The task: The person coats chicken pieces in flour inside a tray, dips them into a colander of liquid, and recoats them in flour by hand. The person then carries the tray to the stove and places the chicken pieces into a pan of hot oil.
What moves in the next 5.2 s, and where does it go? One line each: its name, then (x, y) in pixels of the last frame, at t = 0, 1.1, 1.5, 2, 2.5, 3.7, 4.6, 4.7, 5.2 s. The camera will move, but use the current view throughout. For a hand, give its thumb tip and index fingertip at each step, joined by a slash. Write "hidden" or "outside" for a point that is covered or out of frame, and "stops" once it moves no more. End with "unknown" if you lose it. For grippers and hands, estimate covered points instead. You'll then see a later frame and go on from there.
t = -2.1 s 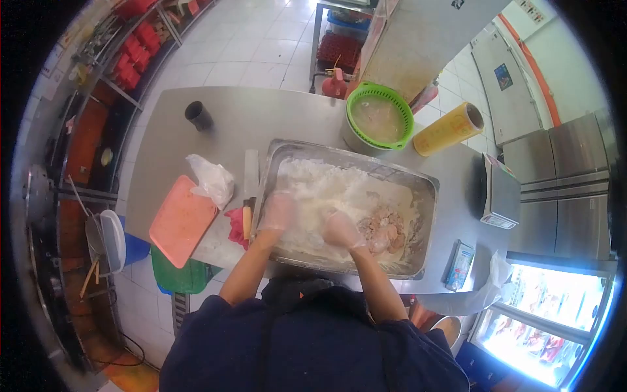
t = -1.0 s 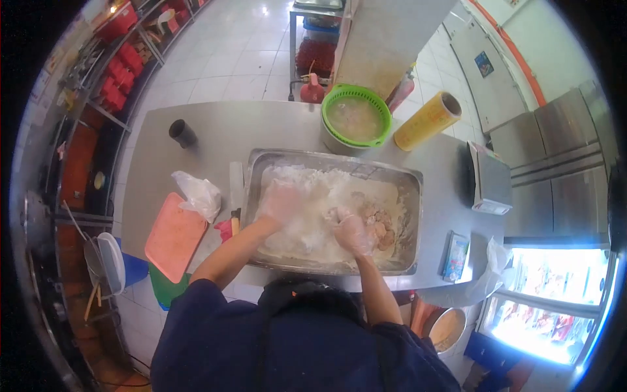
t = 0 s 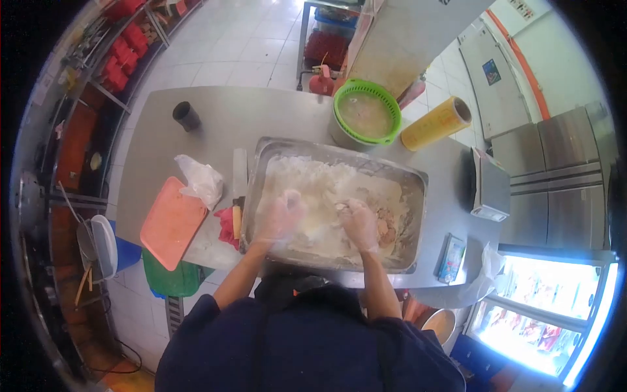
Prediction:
handful of floured chicken: (345, 208) (365, 119) (367, 126) stops
handful of floured chicken: hidden hidden hidden (339, 215) (338, 220) (370, 149) (364, 100) stops
left hand: (303, 208)/(295, 198) (284, 209)/(278, 204) (275, 208)/(274, 200) (300, 209)/(294, 203) (302, 210)/(299, 214) (306, 209)/(302, 204) (305, 201)/(302, 187) (304, 202)/(301, 186) (298, 204)/(294, 193)
right hand: (341, 211)/(342, 205) (381, 111)/(377, 107) (312, 230)/(312, 225) (328, 220)/(332, 213) (338, 223)/(334, 214) (384, 141)/(378, 131) (370, 126)/(374, 128) (368, 129)/(371, 129) (379, 138)/(390, 148)

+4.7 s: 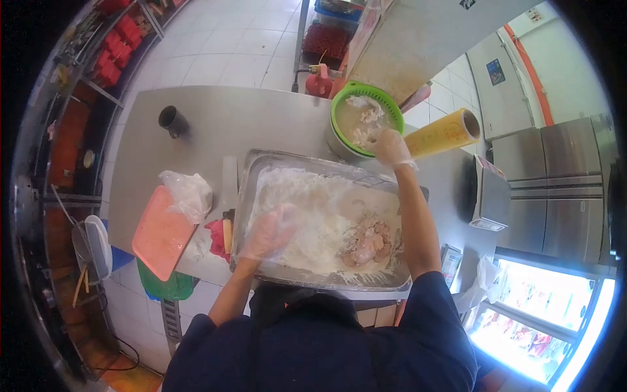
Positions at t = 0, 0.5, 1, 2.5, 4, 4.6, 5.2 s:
green plastic colander: (366, 119) (368, 120) (369, 120) (381, 105) (396, 200) (370, 117) (367, 121)
handful of floured chicken: (364, 136) (364, 136) (364, 136) (370, 124) hidden hidden hidden
handful of floured chicken: (365, 108) (365, 108) (365, 108) (379, 97) hidden hidden hidden
left hand: (296, 227)/(293, 207) (290, 226)/(285, 212) (334, 231)/(336, 209) (265, 235)/(263, 228) (272, 228)/(266, 224) (275, 218)/(269, 206) (277, 229)/(269, 220)
right hand: (368, 143)/(371, 141) (380, 150)/(390, 159) (391, 138)/(398, 149) (397, 134)/(396, 126) (423, 240)/(428, 231) (395, 155)/(405, 152) (271, 266)/(274, 253)

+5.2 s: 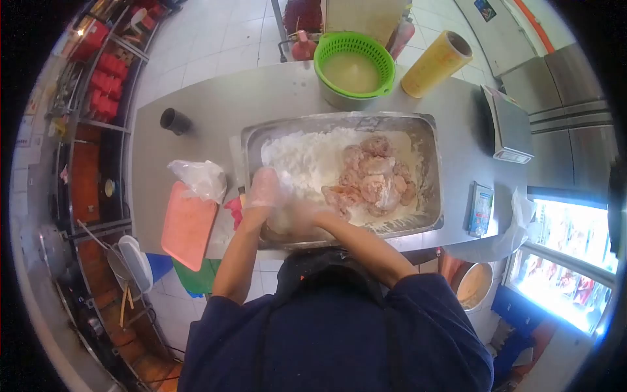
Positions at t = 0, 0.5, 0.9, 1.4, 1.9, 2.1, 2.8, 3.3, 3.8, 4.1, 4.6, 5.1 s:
floured chicken piece: hidden (309, 164) (316, 157) (309, 168) (302, 170) (304, 172) (320, 160) (316, 159) (342, 64) (346, 70) (352, 80) (352, 80)
left hand: (286, 186)/(278, 181) (283, 189)/(272, 174) (294, 183)/(285, 177) (291, 182)/(288, 179) (290, 184)/(283, 180) (291, 190)/(288, 184) (283, 180)/(278, 177) (289, 179)/(282, 175) (321, 189)/(306, 168) (319, 223)/(313, 206) (320, 217)/(308, 196) (315, 213)/(303, 205)
right hand: (290, 227)/(293, 215) (304, 175)/(307, 162) (310, 164)/(311, 163) (306, 180)/(301, 172) (299, 179)/(298, 177) (304, 179)/(303, 178) (333, 163)/(334, 160) (330, 152)/(330, 152) (342, 60)/(347, 57) (339, 84)/(339, 71) (356, 203)/(356, 200) (382, 100)/(390, 110)

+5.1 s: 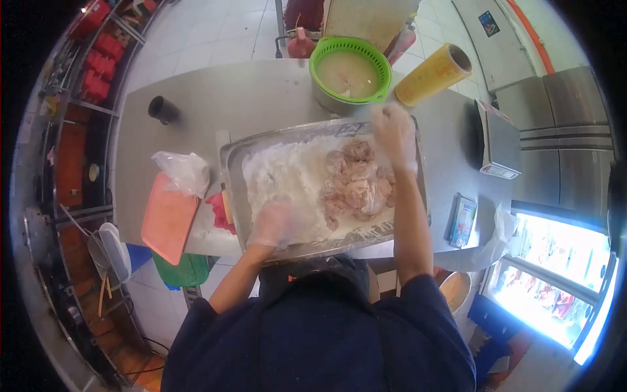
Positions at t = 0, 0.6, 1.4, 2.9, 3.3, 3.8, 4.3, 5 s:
green plastic colander: (350, 71) (353, 62) (375, 106) (350, 72) stops
steel tray of flour: (326, 187) (326, 187) (326, 187) (326, 187) (326, 187) (326, 187) (332, 173) (334, 172)
pile of chicken pieces: (359, 183) (359, 183) (359, 183) (359, 183) (358, 184) (355, 186) (351, 186) (342, 185)
floured chicken piece: (348, 85) (345, 70) (378, 109) hidden hidden hidden hidden hidden
left hand: (297, 215)/(286, 207) (304, 151)/(288, 149) (281, 163)/(272, 155) (293, 186)/(300, 185) (320, 161)/(310, 164) (323, 171)/(335, 179) (318, 155)/(309, 161) (317, 160)/(310, 174)
right hand: (376, 109)/(383, 119) (382, 79)/(386, 80) (418, 138)/(431, 120) (280, 183)/(293, 179) (388, 159)/(377, 155) (378, 173)/(374, 171) (388, 156)/(387, 156) (360, 182)/(355, 172)

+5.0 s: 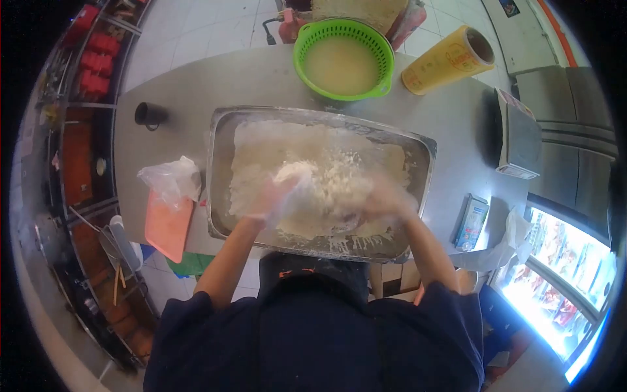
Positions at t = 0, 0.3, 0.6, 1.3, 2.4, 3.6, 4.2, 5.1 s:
pile of chicken pieces: (335, 189) (334, 191) (330, 190) (330, 182) (329, 170) (314, 187) (320, 175) (317, 189)
left hand: (296, 175)/(292, 186) (282, 190)/(279, 187) (308, 174)/(321, 180) (284, 156)/(269, 154) (300, 129)/(301, 126) (298, 176)/(304, 179) (302, 130)/(295, 135) (284, 170)/(292, 179)
right hand: (347, 199)/(344, 184) (370, 167)/(381, 163) (343, 180)/(345, 172) (371, 189)/(379, 195) (361, 143)/(357, 137) (327, 183)/(321, 177) (340, 137)/(335, 130) (358, 196)/(352, 192)

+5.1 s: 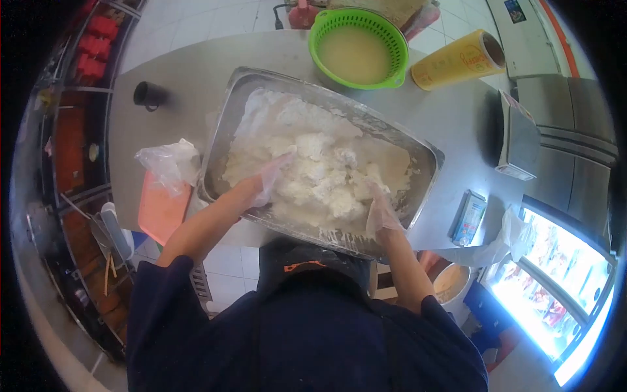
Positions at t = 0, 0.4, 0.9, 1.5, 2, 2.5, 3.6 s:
steel tray of flour: (319, 167) (321, 164) (320, 162) (320, 163) (309, 164) (306, 167) (316, 159)
pile of chicken pieces: (323, 176) (333, 176) (327, 165) (318, 175) (316, 184) (324, 168) (326, 152)
left hand: (295, 155)/(300, 166) (327, 176)/(326, 177) (300, 115)/(287, 118) (276, 166)/(267, 153) (298, 150)/(310, 156) (300, 176)/(289, 170) (305, 102)/(297, 111)
right hand: (368, 185)/(361, 181) (367, 184)/(356, 180) (367, 136)/(363, 128) (341, 216)/(339, 192) (355, 161)/(349, 156) (372, 174)/(360, 170) (361, 139)/(368, 126)

